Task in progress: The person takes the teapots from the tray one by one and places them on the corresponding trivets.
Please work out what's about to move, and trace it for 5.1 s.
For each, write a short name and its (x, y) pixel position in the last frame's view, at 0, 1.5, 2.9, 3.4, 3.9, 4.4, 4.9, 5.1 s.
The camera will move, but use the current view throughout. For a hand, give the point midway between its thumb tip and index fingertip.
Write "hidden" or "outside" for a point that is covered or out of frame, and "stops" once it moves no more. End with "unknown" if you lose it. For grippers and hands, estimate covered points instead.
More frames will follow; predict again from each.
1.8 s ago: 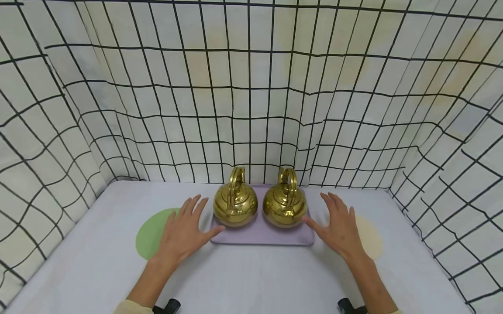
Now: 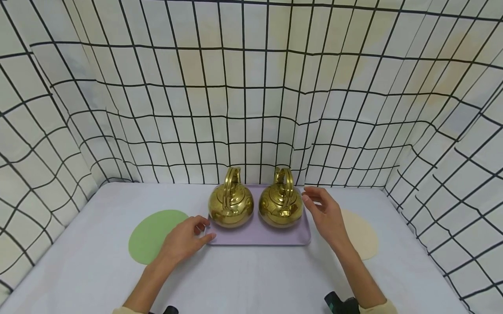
gold teapot: (281, 204) (281, 204) (281, 204) (286, 202) (292, 201) (296, 202) (302, 203) (304, 204)
right hand: (293, 193) (283, 189) (280, 190) (285, 190) (292, 188) (297, 190) (302, 191) (304, 192)

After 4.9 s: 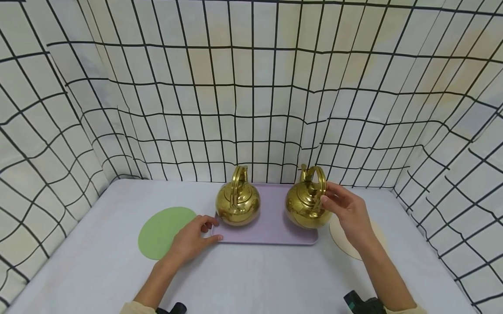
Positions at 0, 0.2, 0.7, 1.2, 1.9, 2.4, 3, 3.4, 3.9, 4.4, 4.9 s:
gold teapot: (309, 202) (312, 203) (317, 204) (324, 206) (332, 208) (341, 210) (348, 211) (355, 214) (361, 219) (364, 224) (364, 225)
right hand: (309, 190) (312, 191) (320, 193) (327, 195) (335, 197) (345, 199) (355, 200) (362, 202) (368, 207) (373, 211) (373, 213)

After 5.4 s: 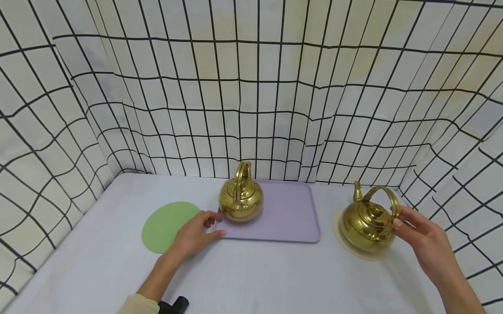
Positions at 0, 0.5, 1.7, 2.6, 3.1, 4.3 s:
right hand: (380, 213) (385, 205) (336, 207) (303, 217) (297, 221) (291, 237)

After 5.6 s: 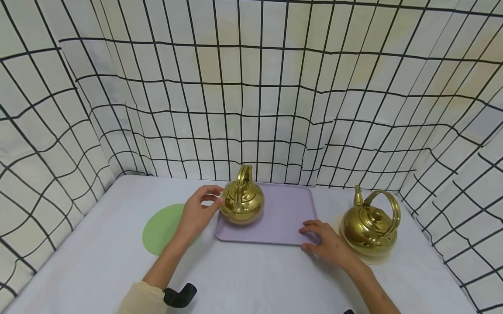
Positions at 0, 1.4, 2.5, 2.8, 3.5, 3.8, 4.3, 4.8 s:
gold teapot: (242, 201) (242, 201) (243, 200) (243, 200) (241, 196) (238, 195) (233, 196) (225, 197)
left hand: (214, 194) (227, 189) (230, 188) (231, 188) (230, 186) (227, 184) (221, 183) (213, 183)

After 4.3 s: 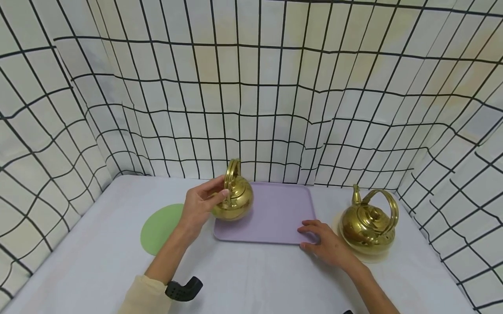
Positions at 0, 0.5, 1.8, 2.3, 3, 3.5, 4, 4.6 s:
gold teapot: (231, 196) (224, 197) (210, 199) (202, 202) (190, 204) (182, 206) (175, 213) (171, 216)
left hand: (219, 183) (211, 183) (191, 184) (183, 186) (169, 188) (161, 189) (153, 195) (148, 198)

